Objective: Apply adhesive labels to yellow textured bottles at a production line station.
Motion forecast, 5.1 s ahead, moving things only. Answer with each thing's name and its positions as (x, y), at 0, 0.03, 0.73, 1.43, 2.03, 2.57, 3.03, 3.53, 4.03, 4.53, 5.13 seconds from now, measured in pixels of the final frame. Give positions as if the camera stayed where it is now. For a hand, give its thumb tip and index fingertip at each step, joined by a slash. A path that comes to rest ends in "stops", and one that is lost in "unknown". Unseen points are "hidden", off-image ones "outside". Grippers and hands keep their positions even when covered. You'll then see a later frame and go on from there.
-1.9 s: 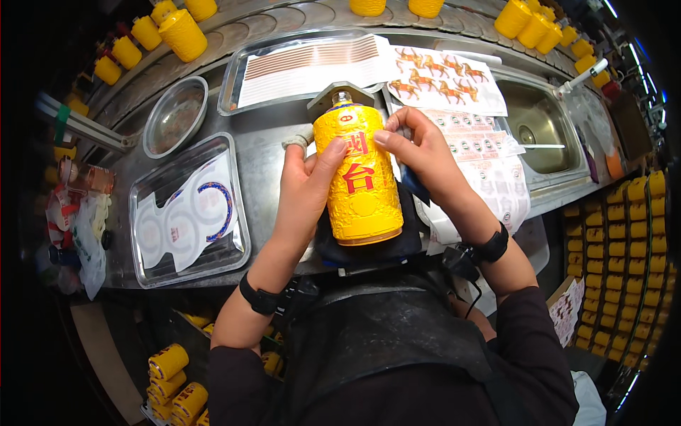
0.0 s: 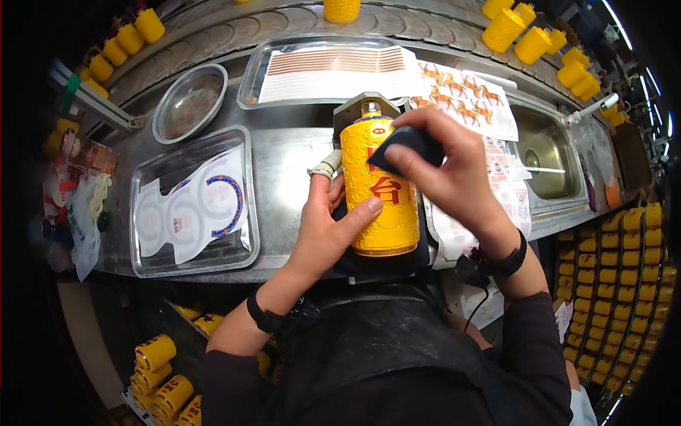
dark blue squeegee card: (406, 148) (414, 141) (430, 174) (417, 177) (442, 167) (424, 165) (417, 124) (415, 185) (398, 167) (368, 176) (437, 189)
left hand: (378, 201)/(353, 161) (378, 201)/(354, 161) (372, 128)/(357, 117) (368, 124)/(360, 122) (375, 155)/(367, 132) (366, 146)/(362, 131) (359, 166)/(355, 148) (332, 189)/(336, 166) (341, 196)/(340, 166) (345, 195)/(344, 163) (372, 195)/(357, 151)
right hand: (398, 154)/(403, 128) (403, 151)/(409, 126) (400, 125)/(411, 131) (388, 127)/(400, 125) (430, 120)/(420, 126) (417, 163)/(424, 138) (414, 117)/(421, 98) (403, 185)/(398, 176) (399, 177)/(396, 165) (389, 193)/(379, 186) (434, 176)/(449, 164)

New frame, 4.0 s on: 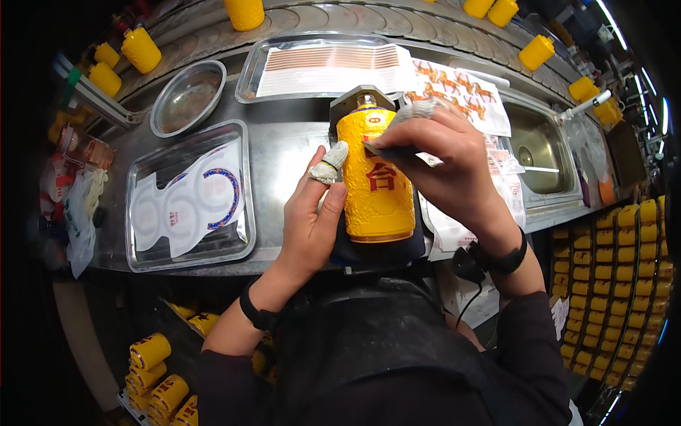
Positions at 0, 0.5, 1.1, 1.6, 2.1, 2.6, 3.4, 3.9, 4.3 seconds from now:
dark blue squeegee card: (395, 154) (365, 163) (432, 179) (411, 163) (441, 169) (435, 182) (382, 147) (423, 216) (427, 188)
left hand: (339, 186)/(337, 157) (342, 184)/(341, 155) (369, 184)/(354, 142) (368, 188)/(360, 148) (388, 183)/(381, 157) (368, 171)/(369, 144) (321, 163)/(321, 138) (371, 181)/(348, 138) (366, 188)/(346, 145)
right hand: (396, 165)/(392, 152) (385, 181)/(377, 173) (430, 165)/(443, 154) (414, 149)/(427, 136) (440, 153)/(452, 142) (433, 165)/(445, 151) (381, 143)/(382, 135) (420, 219)/(427, 206) (429, 171)/(442, 159)

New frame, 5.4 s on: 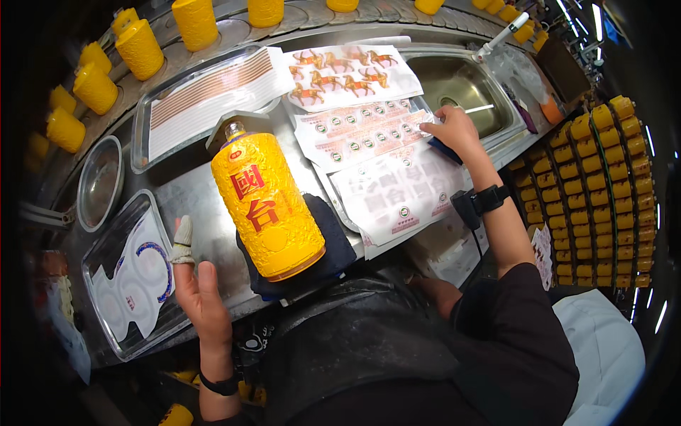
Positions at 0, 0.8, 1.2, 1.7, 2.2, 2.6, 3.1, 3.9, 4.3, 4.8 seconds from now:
dark blue squeegee card: (446, 150) (451, 142) (467, 123) (472, 126) (325, 229) (368, 258) hidden hidden (363, 267) hidden
small decal with round green emblem: hidden (428, 121) (446, 110) (445, 106) (281, 240) (286, 233) stops
left hand: (202, 262)/(185, 223) (208, 256)/(196, 222) (196, 256)/(189, 225) (228, 241)/(207, 202) (266, 246)/(234, 193) (280, 252)/(238, 203) (279, 265)/(235, 209) (280, 264)/(236, 208) (264, 259)/(234, 210) (276, 263)/(235, 210)
right hand: (426, 124)/(441, 115) (436, 117)/(443, 119) (452, 106)/(458, 107) (451, 99)/(457, 100) (299, 226)/(296, 211) (319, 224)/(322, 206) (311, 244)/(318, 207) (307, 246)/(320, 206) (317, 239)/(323, 204) (311, 242)/(321, 206)

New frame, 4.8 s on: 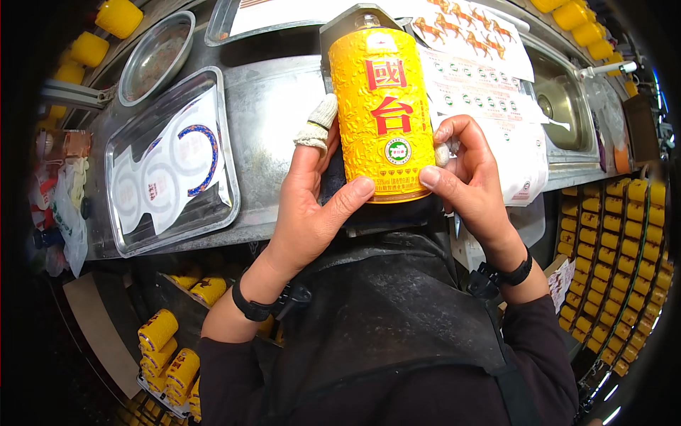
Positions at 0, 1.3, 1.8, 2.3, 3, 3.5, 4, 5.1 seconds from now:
dark blue squeegee card: hidden (464, 220) hidden hidden hidden hidden hidden (438, 149)
right hand: (421, 172)/(438, 139) (432, 169)/(437, 138) (425, 173)/(434, 136) (423, 173)/(434, 137) (421, 172)/(434, 138) (421, 173)/(434, 137) (425, 171)/(438, 141) (433, 151)/(436, 123)

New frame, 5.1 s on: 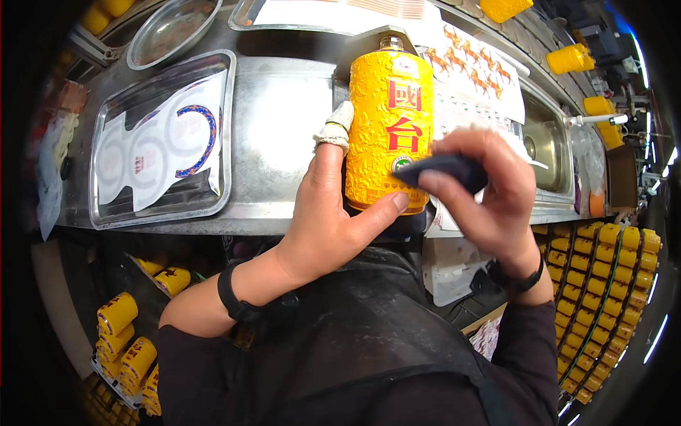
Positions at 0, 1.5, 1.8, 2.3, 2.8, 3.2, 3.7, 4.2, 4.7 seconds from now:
dark blue squeegee card: (442, 171) (452, 212) (449, 205) (433, 237) (432, 235) (432, 235) (432, 237) (456, 208) (441, 213)
left hand: (400, 196)/(358, 118) (377, 188)/(353, 117) (373, 187)/(353, 119) (371, 186)/(352, 117) (371, 185)/(350, 118) (371, 205)/(353, 132) (382, 197)/(377, 162) (376, 230)/(374, 195) (369, 194)/(371, 151)
right hand: (436, 173)/(446, 148) (448, 199)/(464, 180) (454, 192)/(459, 177) (416, 192)/(433, 185) (423, 186)/(435, 186) (416, 189)/(434, 187) (414, 191)/(433, 187) (457, 190)/(467, 174) (447, 198)/(462, 182)

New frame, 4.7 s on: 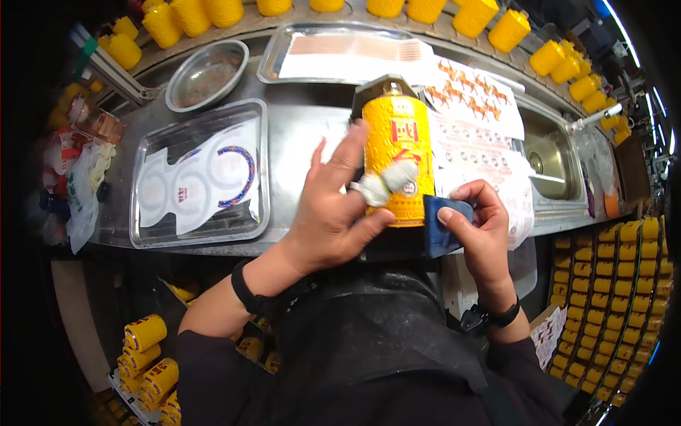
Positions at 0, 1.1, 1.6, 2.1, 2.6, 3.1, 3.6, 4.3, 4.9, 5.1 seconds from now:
yellow bottle with red characters: (398, 158) (365, 230) (161, 364) (163, 351) hidden hidden hidden hidden hidden hidden
dark blue squeegee card: (446, 224) hidden hidden hidden hidden hidden (461, 224) hidden hidden hidden
small decal with round green emblem: (409, 187) (382, 298) hidden hidden hidden hidden hidden hidden hidden hidden
plain yellow textured bottle: hidden (46, 208) (46, 208) (46, 208) (46, 208) (46, 208) outside (323, 176) (327, 166) (327, 166)
left hand: (382, 210)/(382, 177) (301, 178)/(295, 168) (145, 360)/(145, 368) (149, 353)/(146, 360) (122, 231)/(112, 224) outside outside (342, 164)/(335, 132) (201, 183)/(193, 166) (229, 170)/(217, 141)
right hand: (449, 210)/(462, 196) (412, 250)/(411, 203) (371, 244)/(353, 175) (385, 231)/(373, 168) (386, 212)/(385, 160) (456, 196)/(465, 167) (443, 190)/(447, 161) (358, 208)/(367, 142) (380, 203)/(380, 142) (393, 195)/(392, 145)

